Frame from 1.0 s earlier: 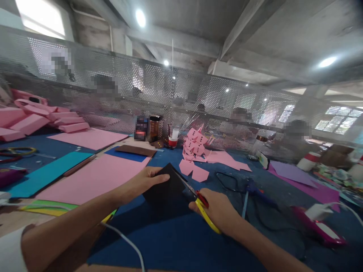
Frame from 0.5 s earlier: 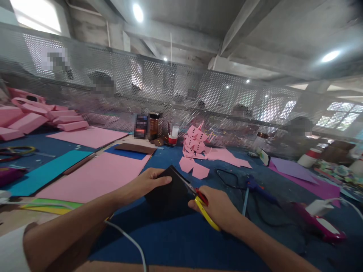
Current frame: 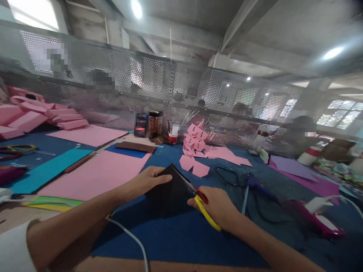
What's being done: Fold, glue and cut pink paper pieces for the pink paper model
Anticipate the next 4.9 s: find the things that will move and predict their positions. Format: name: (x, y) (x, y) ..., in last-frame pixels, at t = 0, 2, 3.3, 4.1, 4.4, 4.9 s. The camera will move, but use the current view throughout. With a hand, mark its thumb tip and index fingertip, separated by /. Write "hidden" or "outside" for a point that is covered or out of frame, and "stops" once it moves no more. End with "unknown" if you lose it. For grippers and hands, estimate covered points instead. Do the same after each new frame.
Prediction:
yellow and red handled scissors: (196, 194) (202, 186) (201, 188) (201, 182) (202, 183) (200, 186)
black paper sheet: (170, 192) (137, 162) (133, 165) stops
thin black paper strip: hidden (181, 189) (180, 187) (186, 191) (191, 189) (177, 169)
left hand: (175, 179)/(174, 184) (142, 152)/(142, 146) (174, 188)/(176, 189) (185, 192)/(183, 192) (195, 190)/(190, 192) (178, 171)/(176, 173)
right hand: (188, 201)/(202, 202) (195, 189)/(206, 196) (194, 190)/(207, 196) (192, 187)/(195, 192) (193, 188)/(196, 190) (194, 191)/(205, 189)

